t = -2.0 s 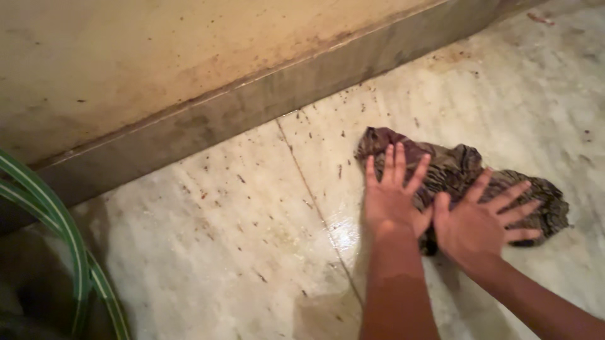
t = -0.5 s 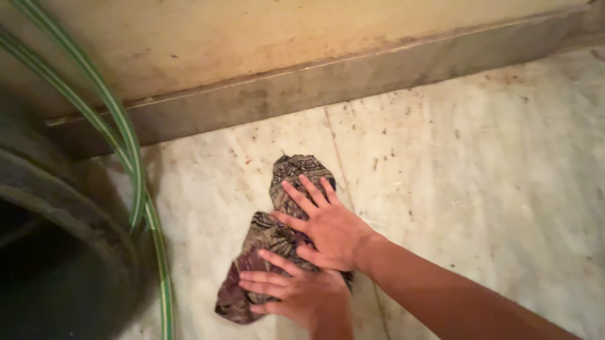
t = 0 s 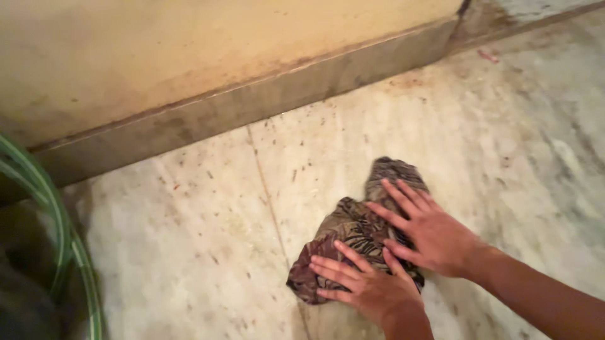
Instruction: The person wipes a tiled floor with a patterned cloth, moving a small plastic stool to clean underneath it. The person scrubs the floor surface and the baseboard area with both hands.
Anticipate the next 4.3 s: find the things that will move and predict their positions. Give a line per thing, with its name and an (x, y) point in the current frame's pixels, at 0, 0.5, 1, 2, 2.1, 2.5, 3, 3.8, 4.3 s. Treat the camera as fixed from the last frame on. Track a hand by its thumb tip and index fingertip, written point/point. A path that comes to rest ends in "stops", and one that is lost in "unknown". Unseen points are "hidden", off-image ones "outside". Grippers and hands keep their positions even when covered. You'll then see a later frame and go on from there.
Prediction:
dark patterned cloth: (361, 236) (410, 216) (419, 216) (413, 199) (415, 201) (417, 197) (415, 164) (220, 202) (177, 279)
left hand: (383, 239)/(327, 232) (426, 232)/(375, 216) (429, 228)/(382, 213) (423, 206)/(387, 179) (422, 206)/(386, 180) (426, 205)/(389, 177) (413, 172)/(382, 139) (218, 220)/(181, 199) (180, 293)/(137, 292)
right hand: (387, 244)/(369, 201) (424, 235)/(427, 188) (429, 235)/(432, 188) (423, 213)/(432, 172) (424, 217)/(437, 178) (428, 215)/(441, 175) (414, 171)/(443, 144) (224, 203)/(239, 170) (188, 272)/(194, 247)

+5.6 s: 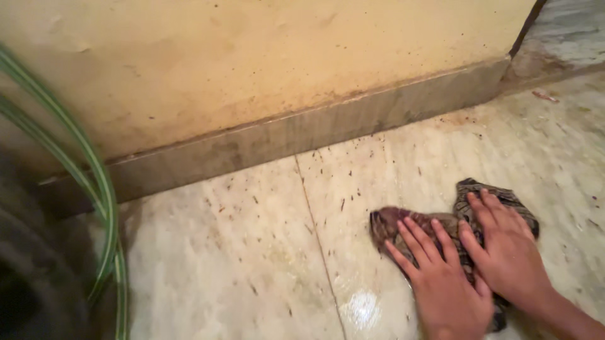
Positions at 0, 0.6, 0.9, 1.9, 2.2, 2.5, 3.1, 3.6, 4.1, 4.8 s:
dark patterned cloth: (454, 236) (431, 162) (425, 154) (427, 185) (438, 222) (441, 268) outside outside (468, 236) (421, 153)
left hand: (477, 273)/(428, 220) (427, 177)/(410, 139) (421, 168)/(403, 132) (425, 204)/(403, 163) (436, 247)/(412, 199) (448, 306)/(411, 250) outside outside/(602, 300) (460, 251)/(437, 203) (416, 164)/(397, 131)
right hand: (463, 229)/(474, 196) (431, 151)/(465, 135) (425, 139)/(457, 124) (432, 169)/(462, 153) (443, 206)/(477, 188) (445, 260)/(470, 230) outside/(600, 306) outside (468, 216)/(526, 206) (419, 137)/(458, 122)

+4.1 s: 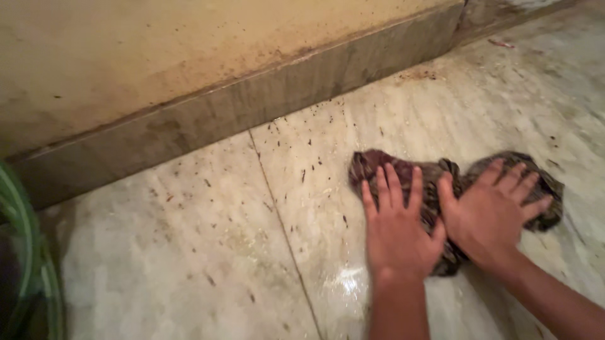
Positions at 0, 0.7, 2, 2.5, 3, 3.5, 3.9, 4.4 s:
dark patterned cloth: (449, 198) (392, 115) (382, 98) (403, 152) (381, 236) (256, 259) (235, 192) (301, 142)
left hand: (441, 216)/(413, 166) (387, 127)/(364, 91) (383, 108)/(355, 76) (406, 170)/(374, 130) (378, 267)/(345, 210) (258, 301)/(216, 246) (241, 212)/(201, 180) (305, 161)/(270, 129)
right hand: (446, 177)/(507, 159) (388, 97)/(429, 77) (384, 85)/(393, 69) (407, 142)/(425, 119) (381, 224)/(409, 196) (252, 250)/(278, 210) (229, 182)/(251, 148) (298, 133)/(322, 107)

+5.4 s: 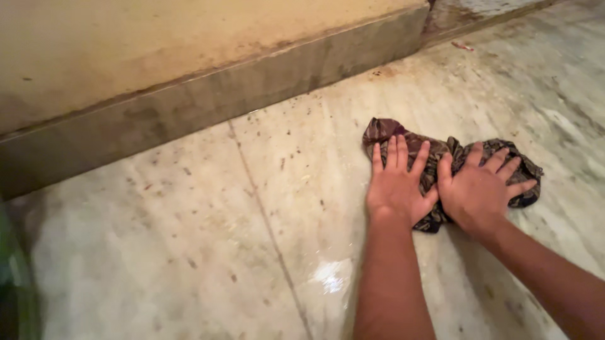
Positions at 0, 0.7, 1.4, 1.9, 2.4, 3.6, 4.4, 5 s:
dark patterned cloth: (444, 170) (263, 242) (258, 174) (357, 126) (460, 133) (323, 248) (264, 150) (255, 144)
left hand: (440, 186)/(424, 140) (270, 269)/(236, 218) (269, 186)/(233, 156) (364, 139)/(337, 108) (467, 147)/(443, 110) (316, 267)/(304, 215) (257, 158)/(243, 128) (247, 151)/(233, 122)
right hand: (446, 159)/(483, 144) (263, 234)/(287, 195) (251, 176)/(255, 143) (354, 129)/(357, 101) (459, 136)/(465, 107) (312, 246)/(334, 208) (253, 146)/(284, 115) (243, 137)/(273, 107)

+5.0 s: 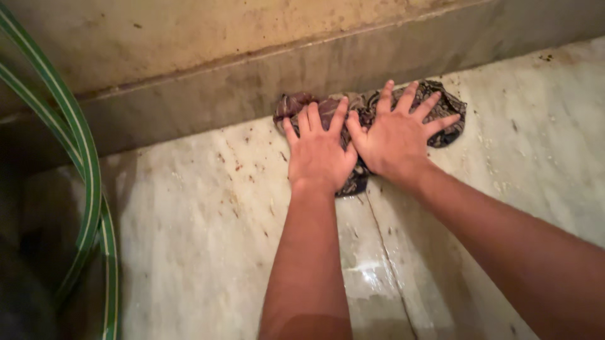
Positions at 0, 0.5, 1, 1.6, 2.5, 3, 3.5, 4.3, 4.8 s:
dark patterned cloth: (364, 127) (401, 161) (536, 282) (576, 323) (526, 151) (517, 117) (516, 114) (538, 181) (467, 319)
left hand: (355, 136)/(342, 97) (397, 180)/(380, 128) (533, 320)/(512, 244) outside/(559, 283) (517, 171)/(509, 115) (507, 131)/(496, 84) (507, 123)/(493, 79) (530, 204)/(519, 143) outside/(445, 277)
right hand: (352, 117)/(394, 82) (396, 159)/(429, 118) (523, 279)/(565, 229) (558, 318)/(602, 265) (517, 146)/(554, 110) (510, 110)/(547, 80) (507, 106)/(544, 76) (530, 177)/(566, 139) (449, 312)/(500, 267)

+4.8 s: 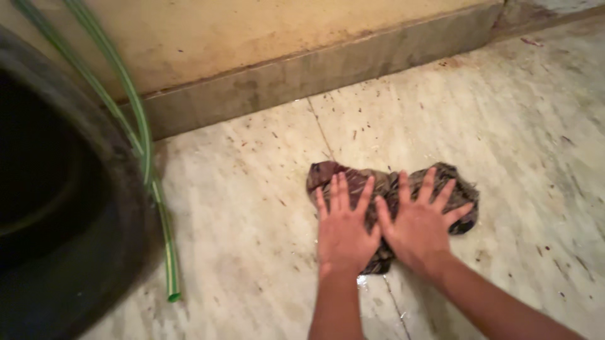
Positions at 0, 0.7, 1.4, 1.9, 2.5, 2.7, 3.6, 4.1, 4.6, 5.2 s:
dark patterned cloth: (388, 203) (298, 170) (283, 123) (281, 120) (277, 121) (277, 122) (288, 143) (341, 178) (418, 189) (420, 138)
left hand: (381, 221)/(369, 175) (294, 182)/(278, 148) (281, 131)/(264, 105) (278, 124)/(259, 102) (273, 122)/(256, 98) (275, 122)/(256, 99) (290, 151)/(262, 129) (342, 189)/(310, 160) (418, 206)/(384, 166) (419, 148)/(389, 116)
right hand: (378, 203)/(405, 173) (284, 175)/(311, 141) (274, 122)/(296, 98) (272, 118)/(292, 96) (270, 116)/(290, 94) (270, 117)/(289, 95) (285, 147)/(291, 119) (337, 185)/(343, 149) (411, 198)/(421, 157) (412, 145)/(424, 111)

